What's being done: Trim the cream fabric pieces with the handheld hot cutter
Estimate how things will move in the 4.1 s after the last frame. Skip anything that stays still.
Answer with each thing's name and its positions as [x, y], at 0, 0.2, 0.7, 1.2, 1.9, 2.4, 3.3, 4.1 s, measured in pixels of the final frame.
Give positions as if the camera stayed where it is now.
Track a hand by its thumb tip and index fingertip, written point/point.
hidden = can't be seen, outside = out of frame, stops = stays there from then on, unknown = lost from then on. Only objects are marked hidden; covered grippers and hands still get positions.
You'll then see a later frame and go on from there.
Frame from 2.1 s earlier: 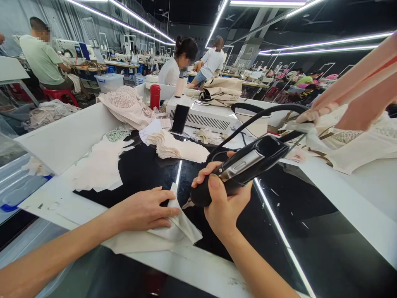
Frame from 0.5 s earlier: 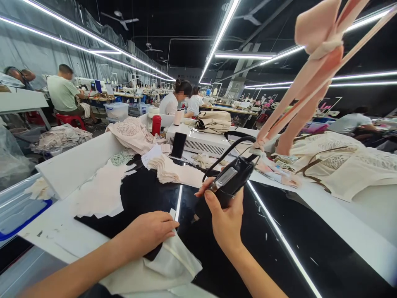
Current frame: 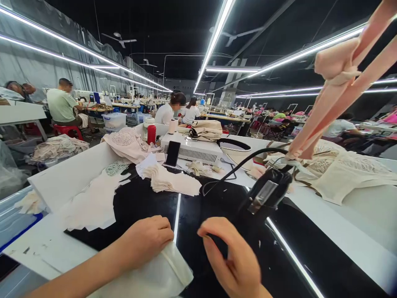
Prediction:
cream fabric piece: [152, 273] [165, 271] [178, 216] [181, 185] [175, 180] [177, 181] [178, 180] [173, 181]
left hand: [169, 235]/[166, 244] [184, 238]/[185, 244] [157, 193]/[164, 206] [169, 168]/[165, 177] [158, 166]/[155, 166] [174, 170]/[176, 168] [167, 183]/[167, 173] [106, 181]/[102, 179]
right hand: [207, 228]/[201, 224] [182, 206]/[168, 215] [167, 195]/[171, 205] [177, 174]/[178, 184] [181, 177]/[182, 176] [181, 178]/[183, 176] [171, 189]/[168, 178] [157, 204]/[152, 190]

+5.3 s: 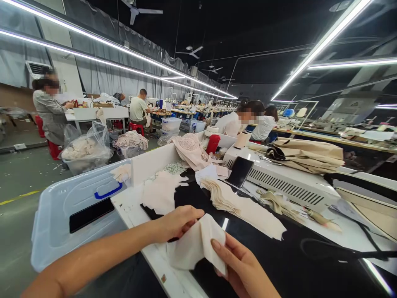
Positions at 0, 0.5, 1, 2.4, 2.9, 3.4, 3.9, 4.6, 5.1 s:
black handheld hot cutter: outside outside outside outside outside [376, 286] [372, 287] [367, 282] [370, 283]
cream fabric piece: [197, 244] [201, 253] [217, 263] [228, 281] outside outside outside stops
left hand: [207, 213]/[198, 221] [218, 227]/[203, 237] [233, 263]/[214, 263] [237, 297]/[242, 295] outside outside outside outside outside

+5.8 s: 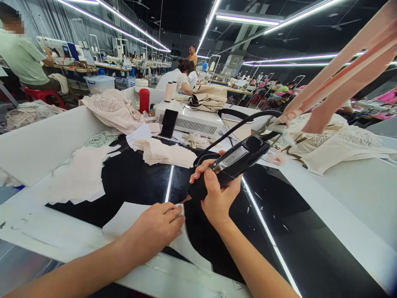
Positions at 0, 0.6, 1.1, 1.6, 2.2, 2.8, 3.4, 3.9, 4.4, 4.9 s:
black handheld hot cutter: [228, 166] [230, 160] [263, 186] [253, 186] [247, 185] [255, 190] [249, 187] [255, 191] [254, 180] [229, 175]
cream fabric piece: [159, 230] [153, 228] [132, 212] [132, 209] stops
left hand: [181, 223]/[182, 219] [175, 221]/[177, 214] [174, 225]/[178, 217] [182, 245]/[184, 225] [184, 247]/[186, 226] [181, 241]/[184, 224] [175, 229]/[182, 222] [167, 216]/[172, 218] stops
right hand: [202, 167]/[218, 159] [201, 168]/[216, 160] [227, 190]/[239, 175] [221, 190]/[235, 175] [216, 189]/[231, 175] [220, 194]/[233, 180] [214, 192]/[230, 179] [217, 195]/[230, 179] [213, 184]/[228, 171] [194, 178]/[209, 166]

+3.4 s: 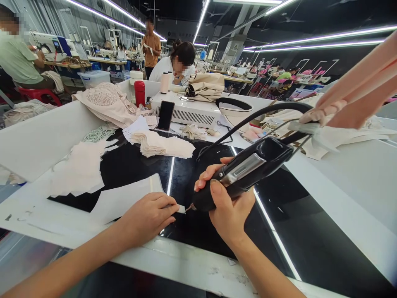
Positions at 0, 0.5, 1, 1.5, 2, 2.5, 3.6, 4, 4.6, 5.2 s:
black handheld hot cutter: [243, 171] [246, 174] [243, 163] [218, 160] [230, 163] [229, 173] [226, 171] [232, 169] stops
left hand: [174, 216]/[180, 209] [165, 204]/[171, 205] [165, 203]/[171, 205] [165, 202]/[171, 205] [165, 203]/[171, 205] [166, 201]/[171, 205] [168, 215]/[172, 203] [168, 215]/[172, 201] [167, 215]/[171, 203] [167, 215]/[170, 204]
right hand: [207, 177]/[222, 163] [209, 178]/[222, 163] [206, 168]/[220, 155] [188, 165]/[203, 152] [198, 167]/[213, 154] [196, 178]/[210, 162] [191, 175]/[209, 161] [194, 173]/[213, 159] [197, 172]/[213, 160] [201, 171]/[217, 160]

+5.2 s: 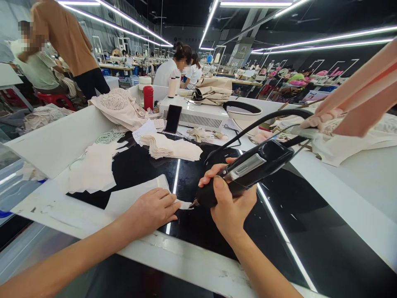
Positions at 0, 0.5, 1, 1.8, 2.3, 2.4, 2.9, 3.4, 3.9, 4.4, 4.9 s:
black handheld hot cutter: [244, 172] [242, 161] [241, 159] [220, 157] [229, 157] [227, 157] [226, 159] [226, 165] [224, 168] [228, 167] [231, 164]
cream fabric piece: [140, 196] [161, 197] [160, 213] [153, 214] [154, 213] [154, 214] [154, 215] [153, 214] [153, 215] [155, 214] [162, 209]
left hand: [176, 217]/[179, 207] [161, 199]/[164, 201] [174, 205]/[179, 198] [174, 211]/[180, 198] [175, 213]/[177, 200] [175, 213]/[178, 200] [175, 213]/[179, 201] [175, 213]/[184, 198] [174, 218]/[182, 200] [161, 209]/[167, 198] [164, 213]/[168, 214]
right hand: [212, 174]/[228, 164] [213, 161]/[227, 153] [212, 161]/[224, 154] [194, 162]/[204, 155] [203, 159]/[214, 157] [202, 160]/[212, 157] [199, 164]/[209, 158] [196, 170]/[206, 162] [194, 174]/[206, 165] [195, 173]/[210, 162] [197, 171]/[211, 160]

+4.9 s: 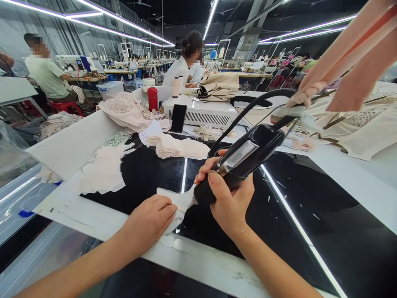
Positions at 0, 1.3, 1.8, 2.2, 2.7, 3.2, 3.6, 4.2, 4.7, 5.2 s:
black handheld hot cutter: [239, 161] [240, 151] [214, 140] [210, 142] [213, 143] [214, 147] [230, 148] [220, 150] [225, 156] [260, 164]
cream fabric piece: [171, 209] [164, 214] stops
left hand: [172, 213]/[177, 213] [175, 195]/[179, 193] [173, 195]/[178, 194] [173, 194]/[178, 193] [173, 194]/[178, 194] [171, 195]/[177, 195] [177, 199]/[180, 197] [175, 202]/[181, 203] [173, 203]/[180, 204] [184, 207]/[188, 209]
right hand: [204, 169]/[218, 157] [209, 158]/[222, 147] [188, 146]/[200, 145] [186, 147]/[197, 146] [188, 149]/[199, 147] [190, 152]/[200, 149] [201, 153]/[214, 144] [192, 157]/[205, 150] [197, 161]/[211, 150] [224, 167]/[238, 157]

